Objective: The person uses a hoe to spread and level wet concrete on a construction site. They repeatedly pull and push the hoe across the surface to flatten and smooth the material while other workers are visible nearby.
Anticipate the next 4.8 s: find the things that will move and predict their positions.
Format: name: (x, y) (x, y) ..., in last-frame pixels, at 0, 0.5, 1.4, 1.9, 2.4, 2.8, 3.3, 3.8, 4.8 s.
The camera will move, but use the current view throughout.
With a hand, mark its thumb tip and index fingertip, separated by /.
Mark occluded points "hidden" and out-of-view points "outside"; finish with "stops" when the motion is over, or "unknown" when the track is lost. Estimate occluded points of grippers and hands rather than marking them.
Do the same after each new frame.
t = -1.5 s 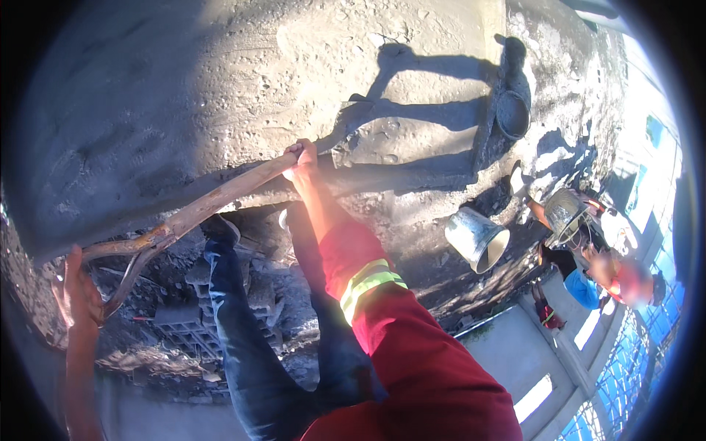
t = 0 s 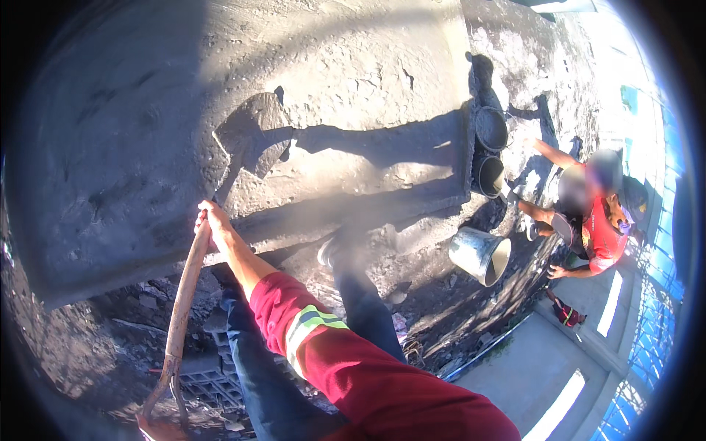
wooden D-handle shovel: (197, 251) (325, 176) (463, 184) (509, 222) (234, 279) (246, 254) (346, 203) (457, 199) (172, 293)
left hand: (134, 408)/(152, 419) (228, 290)/(243, 303) (378, 223)/(379, 249) (498, 322)/(491, 321) (172, 433)/(152, 434) (139, 399)/(155, 411) (202, 295)/(216, 316) (383, 234)/(378, 262) (97, 425)/(106, 433)
right hand: (203, 202)/(205, 207) (334, 128)/(332, 133) (461, 159)/(459, 163) (502, 189)/(496, 195) (247, 217)/(249, 226) (252, 211)/(254, 216) (359, 168)/(359, 174) (458, 163)/(458, 169) (190, 236)/(193, 246)

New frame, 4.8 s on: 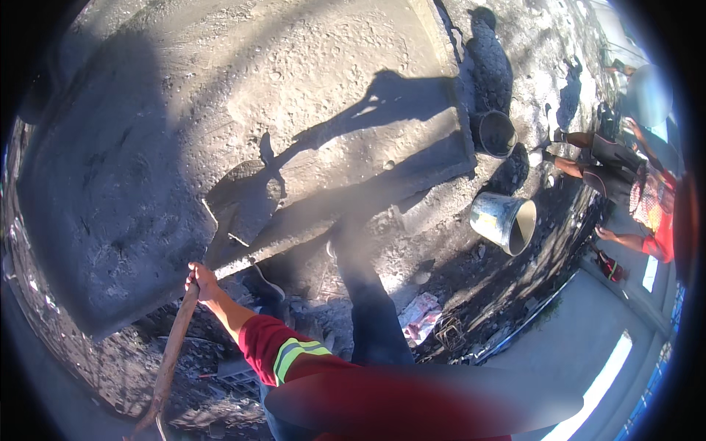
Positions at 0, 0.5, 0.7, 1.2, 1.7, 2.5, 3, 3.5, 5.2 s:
wooden D-handle shovel: (185, 311) (303, 223) (348, 204) (478, 182) (393, 272) (158, 282) (197, 220) (178, 250) (266, 164)
left hand: (135, 424)/(143, 430) (173, 319)/(184, 335) (190, 305)/(205, 324) (442, 299)/(420, 310) (344, 409)/(326, 414) (209, 380)/(221, 378) (196, 340)/(211, 344) (194, 375)/(207, 374) (206, 310)/(197, 310)
right hand: (193, 260)/(196, 268) (319, 185)/(319, 191) (362, 168)/(361, 174) (473, 137)/(472, 145) (414, 193)/(412, 203) (140, 256)/(142, 257) (192, 162)/(196, 165) (174, 193)/(182, 195) (309, 85)/(313, 95)

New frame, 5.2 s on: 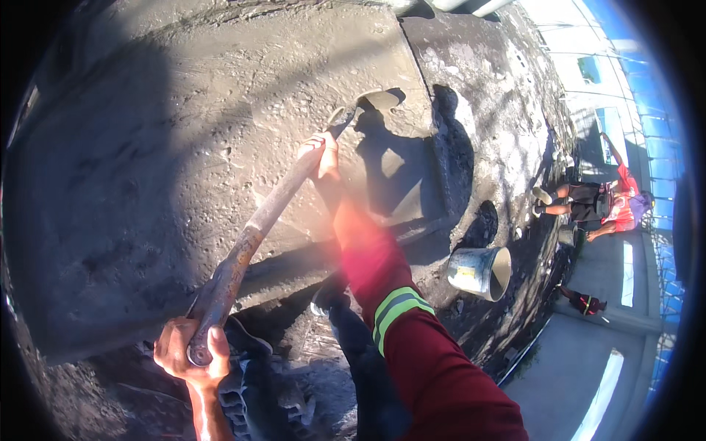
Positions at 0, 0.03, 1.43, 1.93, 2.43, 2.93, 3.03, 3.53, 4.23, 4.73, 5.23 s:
wooden D-handle shovel: (289, 185) (284, 194) (218, 265) (138, 294) (215, 292) (166, 365) (151, 364) (203, 345) (175, 403) (238, 404) outside
left hand: (212, 325)/(195, 328) (205, 339)/(193, 343) (170, 397)/(173, 398) (157, 412)/(171, 417) (203, 400)/(206, 408) outside outside outside outside outside unknown
right hand: (321, 130)/(324, 140) (314, 134)/(318, 144) (246, 198)/(251, 205) (128, 252)/(130, 252) (233, 213)/(237, 220) (148, 327)/(152, 324) (135, 335)/(137, 334) (207, 269)/(214, 274) (156, 371)/(160, 372) (252, 308)/(259, 312) (177, 362)/(180, 372)

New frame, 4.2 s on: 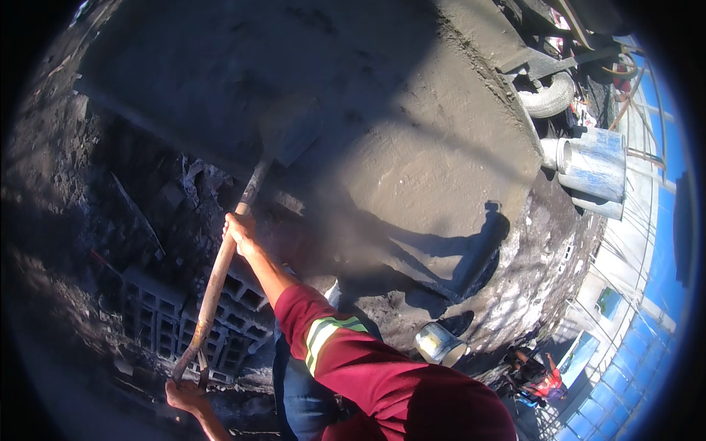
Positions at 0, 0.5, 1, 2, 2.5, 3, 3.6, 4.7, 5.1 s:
wooden D-handle shovel: (225, 256) (362, 303) (356, 291) (528, 364) (508, 385) (489, 375) (585, 358) (455, 55) (494, 85)
left hand: (166, 383)/(181, 385) (312, 397)/(295, 397) outside (496, 395)/(503, 380) (472, 419)/(481, 414) (427, 437)/(421, 438) unknown
right hand: (228, 214)/(232, 218) (393, 252)/(393, 257) (369, 245)/(344, 250) (344, 423)/(342, 415) (419, 382)/(418, 372) (433, 382)/(424, 375) (455, 301)/(436, 287) (446, 60)/(447, 61) (484, 93)/(484, 94)

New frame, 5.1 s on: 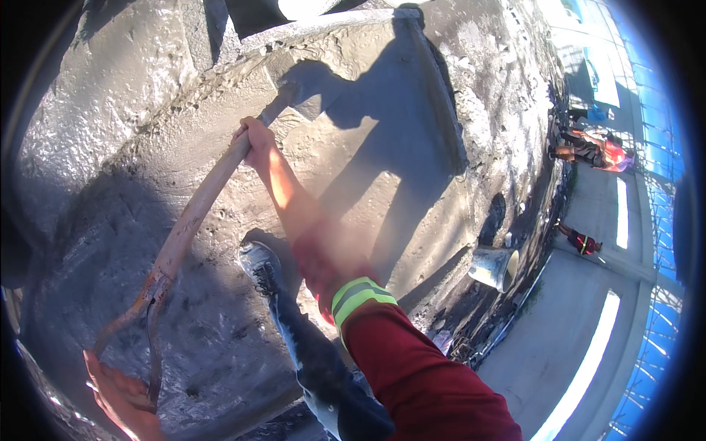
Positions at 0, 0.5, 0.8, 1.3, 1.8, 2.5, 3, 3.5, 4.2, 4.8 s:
wooden D-handle shovel: (221, 176) (296, 244) (168, 237) (306, 102) (356, 202) (304, 124) (331, 195) (289, 242) (255, 217) (322, 304)
left hand: (84, 352)/(108, 374) (164, 440)/(165, 431) (122, 440)/(131, 436) (153, 202)/(157, 233) (267, 293)/(236, 297) (230, 288)/(227, 293) (240, 304)/(235, 306) (199, 392)/(203, 386) (209, 375)/(224, 380) (240, 417)/(235, 412)
right hand: (243, 121)/(242, 126) (339, 142)/(337, 149) (191, 170)/(191, 176) (341, 61)/(343, 65) (392, 153)/(392, 158) (325, 58)/(327, 62) (362, 139)/(361, 143) (306, 182)/(311, 184) (265, 147)/(266, 153) (352, 235)/(352, 239)

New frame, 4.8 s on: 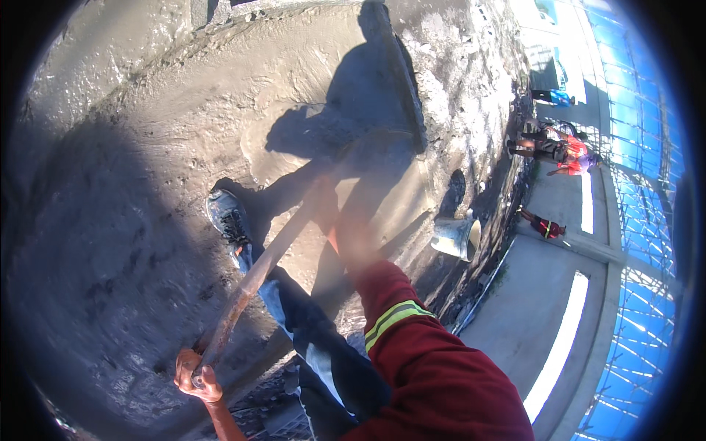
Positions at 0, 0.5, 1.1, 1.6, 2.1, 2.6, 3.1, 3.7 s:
wooden D-handle shovel: (289, 234) (179, 216) (291, 288) (456, 408) (476, 408) (498, 367) (482, 368) (477, 353)
left hand: (205, 366)/(200, 362) (186, 381)/(199, 380) (270, 417)/(258, 417) outside (460, 423)/(459, 424) (505, 372)/(506, 372) (483, 384)/(484, 388) (494, 367)/(492, 369)
right hand: (317, 178)/(317, 181) (174, 168)/(185, 167) (312, 194)/(309, 201) (462, 318)/(432, 308) (410, 398)/(405, 401) (437, 380)/(428, 381) (529, 394)/(529, 393) (542, 423)/(539, 429)

